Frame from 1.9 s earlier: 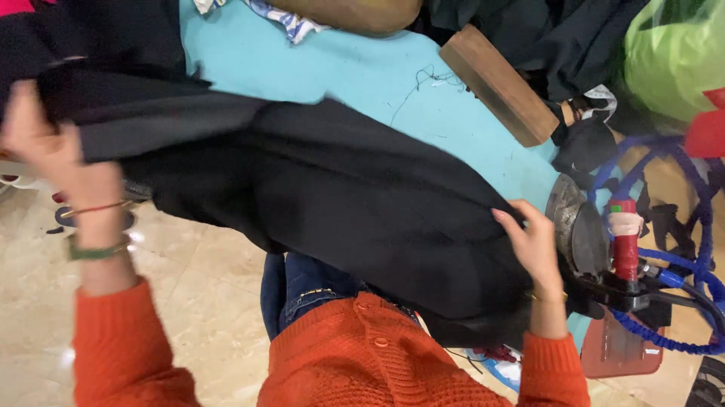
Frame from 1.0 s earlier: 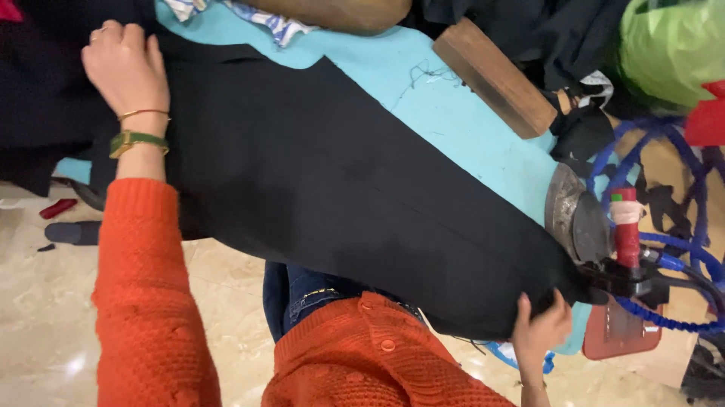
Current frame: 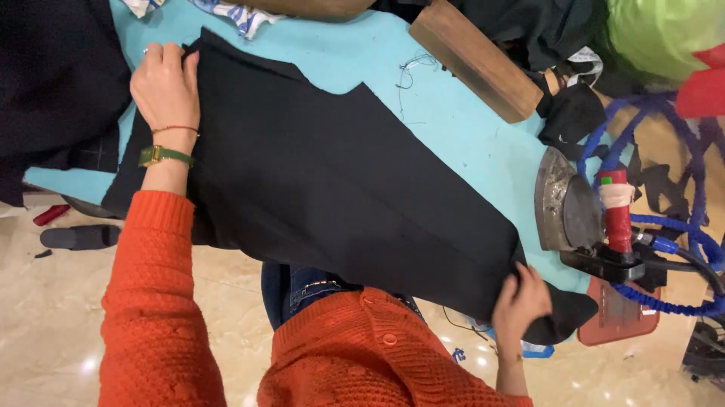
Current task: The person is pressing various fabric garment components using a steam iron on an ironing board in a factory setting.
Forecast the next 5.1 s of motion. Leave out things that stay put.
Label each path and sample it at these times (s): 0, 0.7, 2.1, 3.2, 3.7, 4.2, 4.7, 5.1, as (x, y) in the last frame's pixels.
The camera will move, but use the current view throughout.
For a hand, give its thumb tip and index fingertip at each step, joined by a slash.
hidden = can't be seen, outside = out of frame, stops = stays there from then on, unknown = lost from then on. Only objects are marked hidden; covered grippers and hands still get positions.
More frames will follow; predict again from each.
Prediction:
black fabric trouser panel: (334, 190) (325, 192) (317, 183) (320, 196) (314, 177) stops
steam iron with red handle: (582, 215) (582, 215) (435, 207) (379, 198) (345, 172) (485, 262) (539, 272) (520, 171)
left hand: (195, 51)/(180, 62) (324, 178)/(307, 130) (352, 259)/(335, 236) (194, 119)/(184, 87) (216, 108)/(172, 82) (211, 107)/(168, 82) (308, 177)/(281, 139) (401, 274)/(401, 233)
right hand: (514, 279)/(518, 265) (485, 242)/(498, 218) (436, 201)/(445, 180) (373, 188)/(390, 170) (338, 160)/(362, 147) (494, 274)/(506, 256) (554, 268)/(560, 248) (521, 146)/(533, 131)

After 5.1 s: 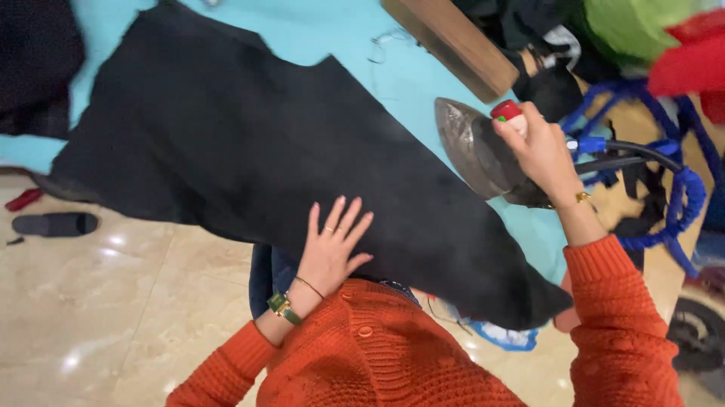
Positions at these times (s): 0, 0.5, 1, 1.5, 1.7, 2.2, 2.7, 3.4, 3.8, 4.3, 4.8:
black fabric trouser panel: (294, 164) (294, 164) (329, 154) (303, 200) (309, 216) (331, 252) (375, 188) (342, 190) stops
steam iron with red handle: (493, 153) (485, 135) (485, 135) (485, 135) (485, 135) (485, 135) (485, 135) (485, 135) (485, 135) (485, 133) (476, 152)
brown tailor's pressing ham: outside outside outside outside (295, 48) (317, 98) (251, 29) stops
left hand: (373, 257)/(372, 215) (249, 141)/(237, 114) (197, 35)/(192, 32) (163, 179)/(189, 179) (154, 217)/(182, 209) (170, 305)/(192, 299) (226, 81)/(230, 85) (243, 51)/(226, 57) (223, 49)/(221, 47) (265, 102)/(263, 63) (228, 49)/(221, 51)
right hand: (494, 126)/(506, 112) (465, 79)/(483, 48) outside outside (360, 72)/(350, 71) (391, 193)/(379, 153) (461, 189)/(465, 157) (368, 194)/(369, 175) (394, 211)/(391, 205) (496, 117)/(519, 91) (492, 116)/(512, 121)

